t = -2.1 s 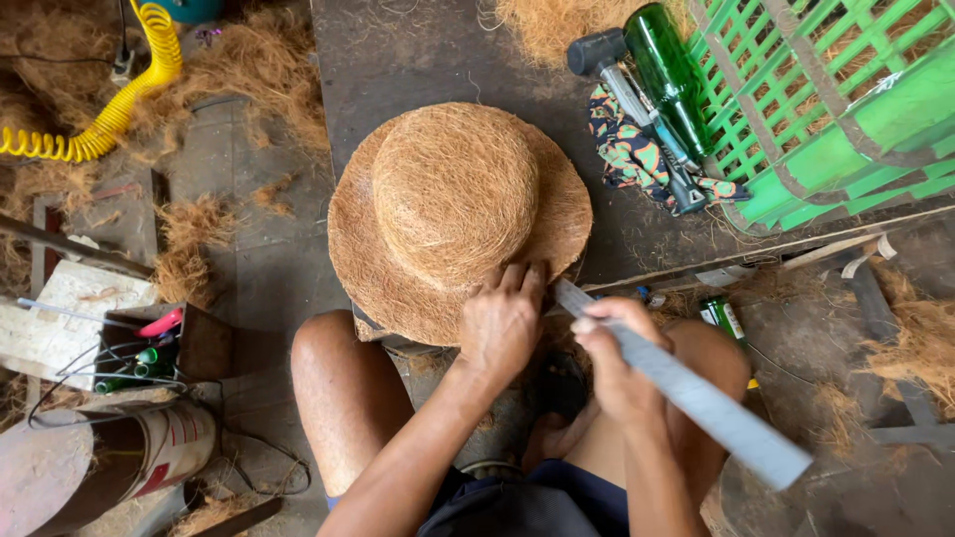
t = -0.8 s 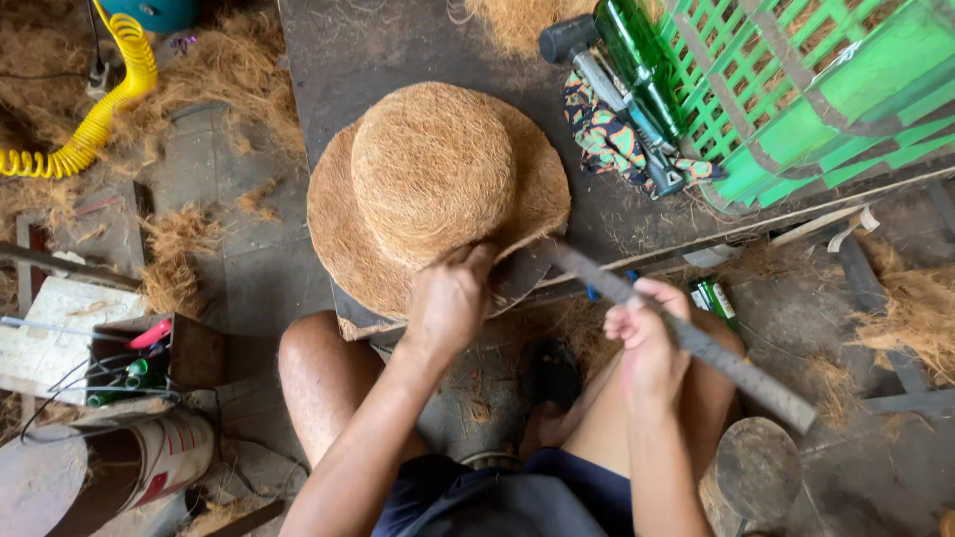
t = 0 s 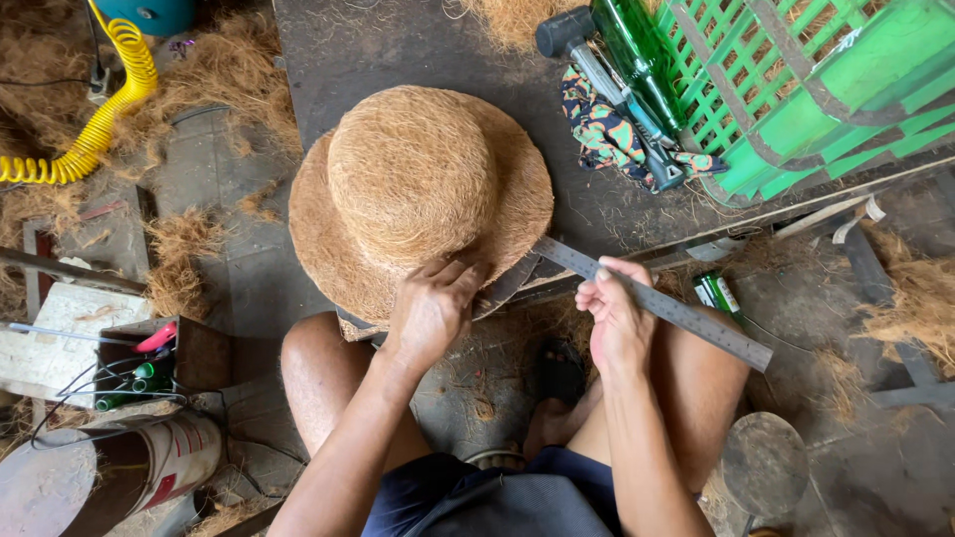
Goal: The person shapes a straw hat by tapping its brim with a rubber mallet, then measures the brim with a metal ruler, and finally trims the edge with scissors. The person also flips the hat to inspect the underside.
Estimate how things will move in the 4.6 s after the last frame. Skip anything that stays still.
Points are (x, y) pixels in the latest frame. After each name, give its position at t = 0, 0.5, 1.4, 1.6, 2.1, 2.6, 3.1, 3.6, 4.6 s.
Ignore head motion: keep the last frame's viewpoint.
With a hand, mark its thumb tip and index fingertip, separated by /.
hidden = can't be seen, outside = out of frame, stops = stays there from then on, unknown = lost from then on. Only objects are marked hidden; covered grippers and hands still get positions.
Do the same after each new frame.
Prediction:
straw hat: (419, 204) (428, 210) (427, 224) (449, 221) (447, 205) (455, 203) (466, 196) (459, 182) (455, 196)
metal ruler: (652, 303) (659, 316) (653, 340) (649, 352) (663, 328) (613, 383) (638, 362) (653, 339) (672, 340)
hat mold with black rim and red bowl: (510, 283) (516, 296) (522, 301) (534, 313) (525, 303) (524, 297) (522, 292) (527, 282) (530, 291)
left hand: (469, 285)/(485, 277) (476, 301)/(489, 286) (492, 292)/(505, 275) (495, 303)/(513, 284) (490, 293)/(506, 279) (505, 288)/(514, 265) (496, 265)/(500, 251) (486, 268)/(496, 257) (489, 277)/(505, 265)
right hand: (602, 272)/(601, 258) (604, 283)/(607, 267) (598, 310)/(597, 292) (576, 302)/(577, 289) (611, 293)/(609, 279) (548, 310)/(554, 302) (609, 333)/(606, 317) (606, 294)/(605, 277) (607, 293)/(604, 279)

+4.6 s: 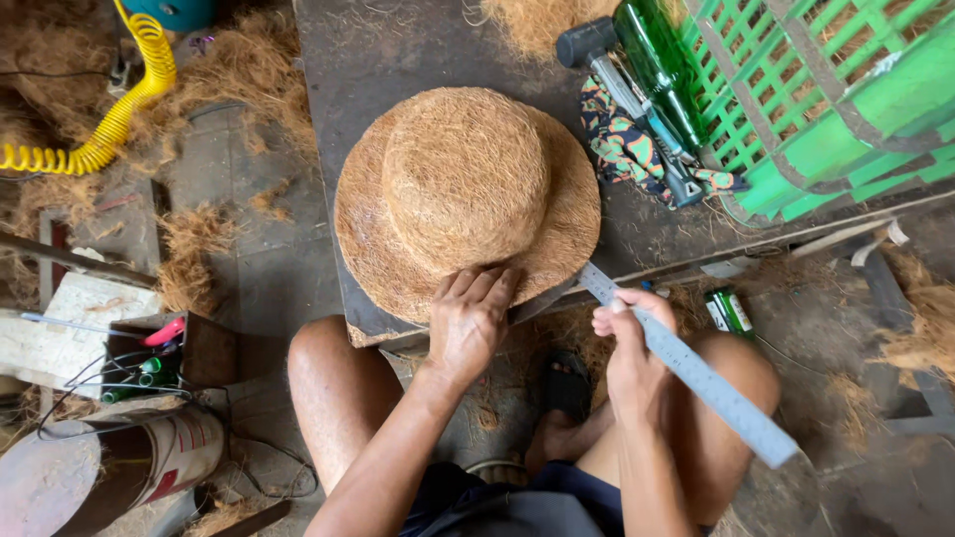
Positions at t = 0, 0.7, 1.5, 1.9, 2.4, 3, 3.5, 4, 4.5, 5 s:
straw hat: (467, 204) (467, 207) (455, 220) (452, 224) (436, 217) (465, 220) (458, 207) (456, 211) (446, 211) (454, 216)
metal ruler: (683, 361) (697, 351) (718, 373) (695, 351) (681, 373) (664, 405) (697, 382) (677, 380) (688, 376) (648, 398)
hat mold with black rim and red bowl: (540, 304) (554, 296) (548, 303) (531, 326) (534, 324) (538, 322) (537, 315) stops
left hand: (499, 288)/(515, 276) (517, 288)/(528, 274) (515, 301)/(527, 275) (495, 324)/(511, 308) (502, 300)/(514, 275) (500, 317)/(518, 302) (521, 292)/(525, 270) (499, 308)/(516, 288) (496, 285)/(508, 270) (501, 305)/(512, 281)
right hand: (618, 309)/(615, 294) (654, 317)/(651, 300) (658, 330)/(656, 311) (628, 311)/(626, 291) (613, 333)/(608, 315) (582, 326)/(586, 306) (653, 345)/(651, 335) (606, 324)/(606, 311) (644, 343)/(641, 326) (576, 320)/(575, 304)

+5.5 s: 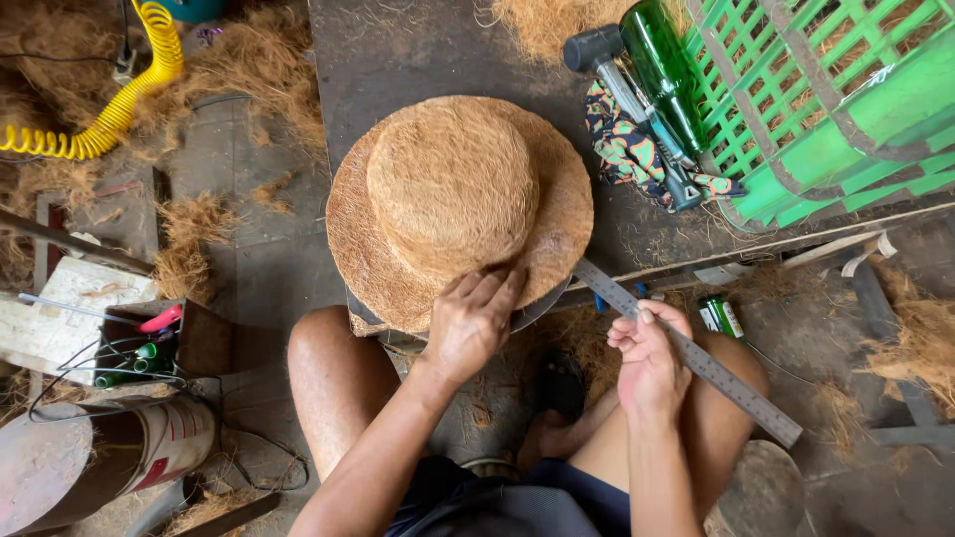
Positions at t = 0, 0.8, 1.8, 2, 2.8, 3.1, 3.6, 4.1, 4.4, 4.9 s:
straw hat: (457, 212) (458, 203) (457, 208) (457, 209) (465, 215) (483, 221) (459, 218) (483, 210) (476, 211) (467, 219)
metal ruler: (685, 351) (717, 389) (672, 391) (686, 363) (710, 361) (709, 370) (687, 395) (694, 389) (700, 367) (695, 385)
hat mold with black rim and red bowl: (542, 306) (540, 281) (538, 293) (533, 299) (552, 300) (543, 333) (539, 316) (542, 322) (533, 321) hidden
left hand: (504, 297)/(521, 267) (506, 274)/(509, 269) (509, 281)/(510, 275) (504, 284)/(508, 274) (520, 292)/(528, 267) (518, 319)/(527, 305) (510, 297)/(521, 281) (499, 307)/(512, 289) (487, 307)/(500, 289) (544, 298)/(552, 258)
right hand: (646, 316)/(647, 304) (676, 354)/(677, 339) (610, 340)/(611, 332) (649, 334)/(646, 320) (670, 327)/(670, 313) (644, 318)/(638, 300) (634, 353)/(629, 335) (629, 329)/(628, 310) (654, 323)/(652, 309) (631, 327)/(630, 312)

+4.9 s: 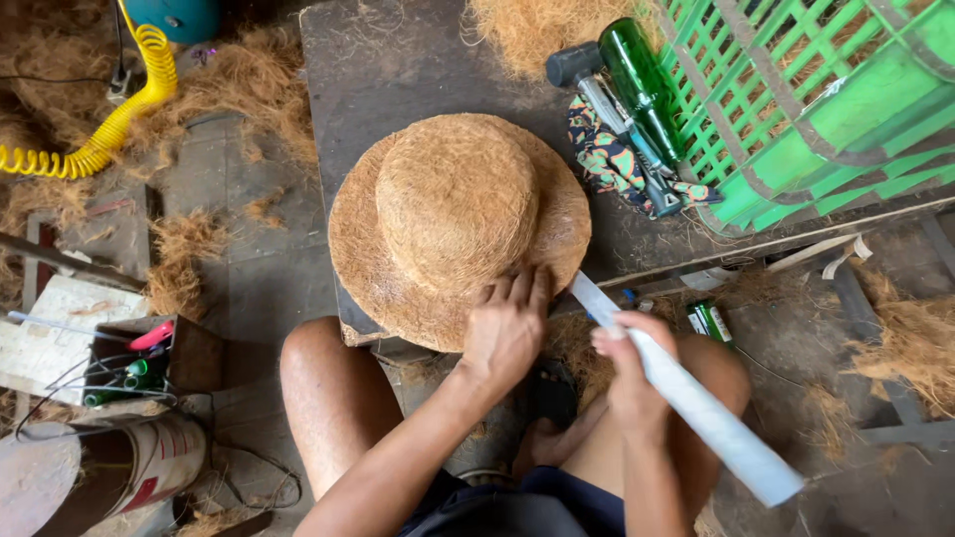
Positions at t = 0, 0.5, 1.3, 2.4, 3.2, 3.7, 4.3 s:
straw hat: (458, 228) (465, 230) (464, 226) (449, 237) (445, 236) (438, 235) (422, 239)
metal ruler: (680, 386) (678, 368) (670, 347) (713, 314) (595, 277) stops
left hand: (534, 304)/(541, 265) (504, 334)/(521, 308) (503, 317)/(516, 303) (465, 357)/(467, 321) (441, 254)/(366, 176) (398, 215)/(353, 169) (379, 209)/(341, 175)
right hand: (618, 331)/(617, 317) (615, 315)/(612, 305) (620, 322)/(614, 306) (664, 283)/(664, 269) (544, 244)/(547, 235) (549, 228)/(552, 222) (557, 222)/(542, 210)

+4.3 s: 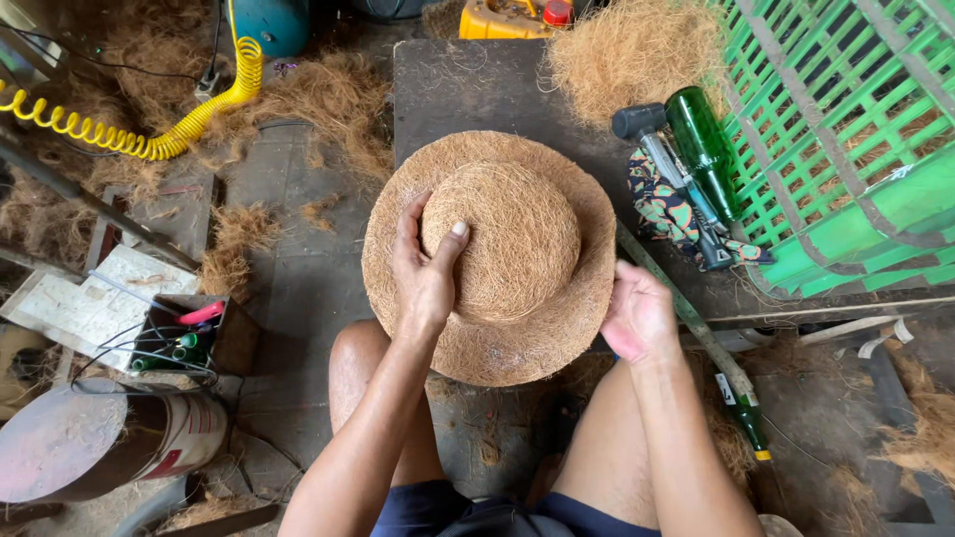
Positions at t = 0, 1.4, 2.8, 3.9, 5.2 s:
straw hat: (491, 257) (514, 271) (507, 390) hidden hidden
hat mold with black rim and red bowl: hidden (528, 203) (528, 264) (538, 243) (520, 279)
left hand: (468, 224)/(433, 190) (452, 292)/(446, 284) (481, 351)/(462, 300) (432, 328)/(424, 304) (395, 228)/(359, 190)
right hand: (614, 259)/(599, 246) (691, 268)/(627, 224) (675, 319)/(657, 314) (634, 371)/(627, 322) (632, 384)/(620, 341)

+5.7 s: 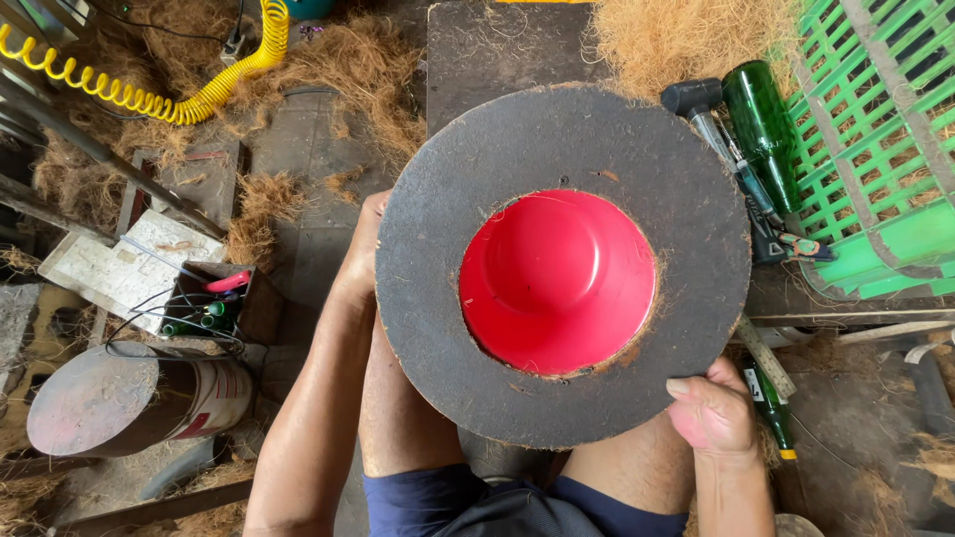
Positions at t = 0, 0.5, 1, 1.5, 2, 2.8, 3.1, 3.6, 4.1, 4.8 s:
straw hat: hidden (557, 114) (564, 113) (530, 170) (538, 195) (561, 217) (565, 210) (535, 238) (549, 184) (534, 158)
hat mold with black rim and red bowl: (561, 270) (544, 293) (555, 296) (528, 335) (532, 356) (567, 314) (529, 343) (526, 340) (552, 301) (559, 264)
left hand: (454, 207)/(428, 164) (447, 204)/(434, 162) (467, 225)/(462, 187) (468, 234)/(476, 209) (452, 300)/(461, 273) (472, 280)/(473, 265) (417, 264)/(460, 251) (505, 310)/(501, 308) (522, 249)/(515, 243) (517, 269)/(541, 263)
right hand: (678, 386)/(673, 342) (671, 387)/(658, 351) (681, 388)/(669, 338) (668, 388)/(655, 346) (685, 404)/(675, 375) (693, 329)/(695, 303) (683, 286)/(695, 276) (654, 307)/(633, 268) (599, 276)/(599, 267) (603, 203)/(595, 199)

